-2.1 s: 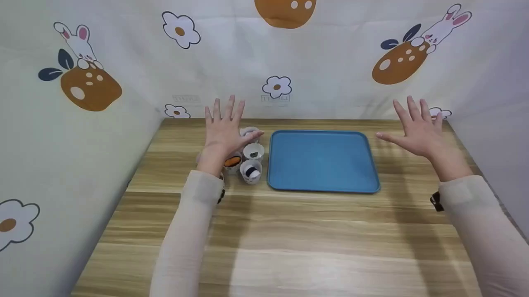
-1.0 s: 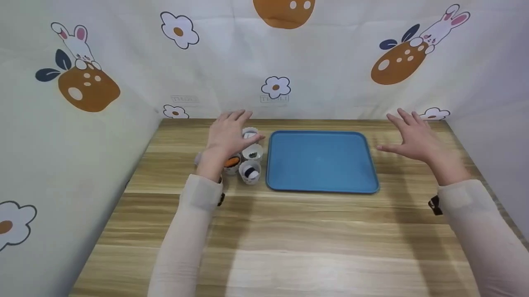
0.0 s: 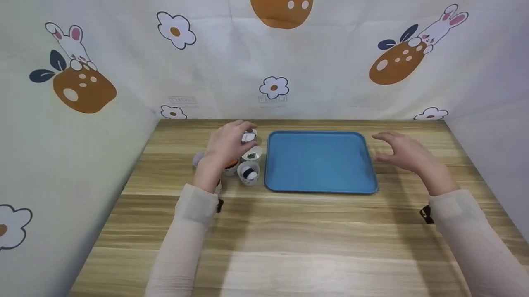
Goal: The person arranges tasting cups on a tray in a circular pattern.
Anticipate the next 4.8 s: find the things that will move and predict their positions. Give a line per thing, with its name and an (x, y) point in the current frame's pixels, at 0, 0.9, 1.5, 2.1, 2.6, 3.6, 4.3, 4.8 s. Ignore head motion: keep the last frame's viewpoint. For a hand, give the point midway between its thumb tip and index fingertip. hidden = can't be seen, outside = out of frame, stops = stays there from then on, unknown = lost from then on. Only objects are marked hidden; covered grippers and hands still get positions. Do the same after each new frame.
left hand: (254, 138) (247, 141) (237, 144) (227, 149) (219, 152) (206, 165) (198, 180) (203, 182)
right hand: (371, 149) (364, 162) (359, 171) (358, 173) unknown

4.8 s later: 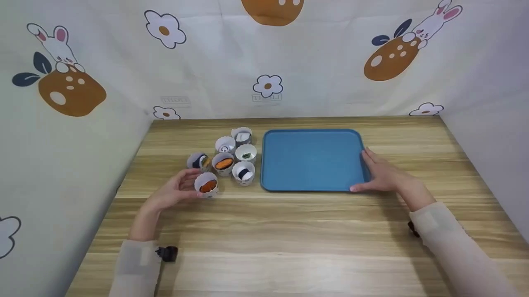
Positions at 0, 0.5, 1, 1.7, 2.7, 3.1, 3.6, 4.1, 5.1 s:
paper cup with red roe sushi: (207, 186) (207, 185) (208, 187) (211, 186) (220, 176) (224, 173) (234, 169) (247, 164) (276, 150)
left hand: (198, 184) (202, 187) (207, 188) (209, 186) (217, 177) (222, 174) (231, 170) (245, 166) (274, 151)

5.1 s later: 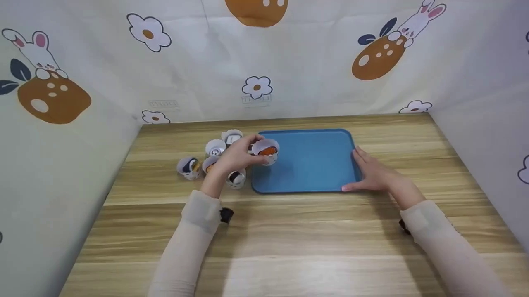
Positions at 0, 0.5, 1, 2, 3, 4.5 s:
paper cup with red roe sushi: (265, 152) (276, 144) (286, 135) (295, 126) (297, 132) (298, 134)
left hand: (265, 153) (275, 145) (285, 137) (292, 126) (294, 133) (294, 133)

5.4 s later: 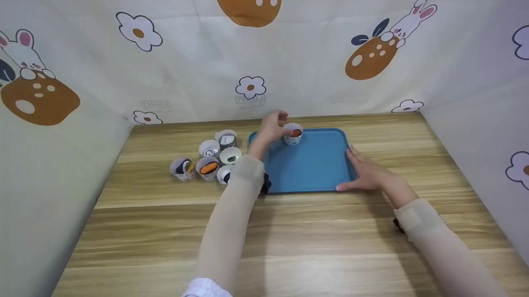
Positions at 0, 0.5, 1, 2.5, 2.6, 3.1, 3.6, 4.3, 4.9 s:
left hand: (286, 126) (285, 123) (281, 121) (255, 117) (252, 118) (237, 122) (224, 126) (200, 135) (183, 145)

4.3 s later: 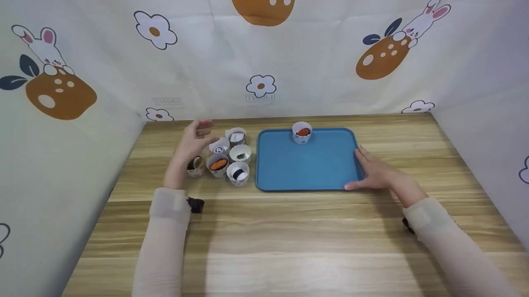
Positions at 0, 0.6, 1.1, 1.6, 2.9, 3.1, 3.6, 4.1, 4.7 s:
left hand: (211, 132) (194, 141) (187, 150) (186, 154) (190, 164) stops

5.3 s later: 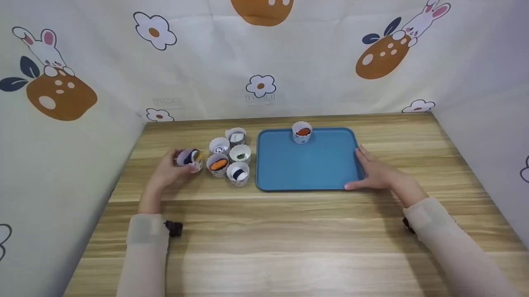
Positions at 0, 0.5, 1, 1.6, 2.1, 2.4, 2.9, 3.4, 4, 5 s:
paper cup with yellow egg sushi: (190, 159) (193, 156) (197, 152) (205, 151) (216, 149) (221, 146) (229, 143) (237, 140) (245, 138) (267, 142)
left hand: (187, 162) (189, 158) (195, 155) (203, 153) (214, 150) (219, 148) (227, 144) (234, 142) (243, 140) (264, 143)

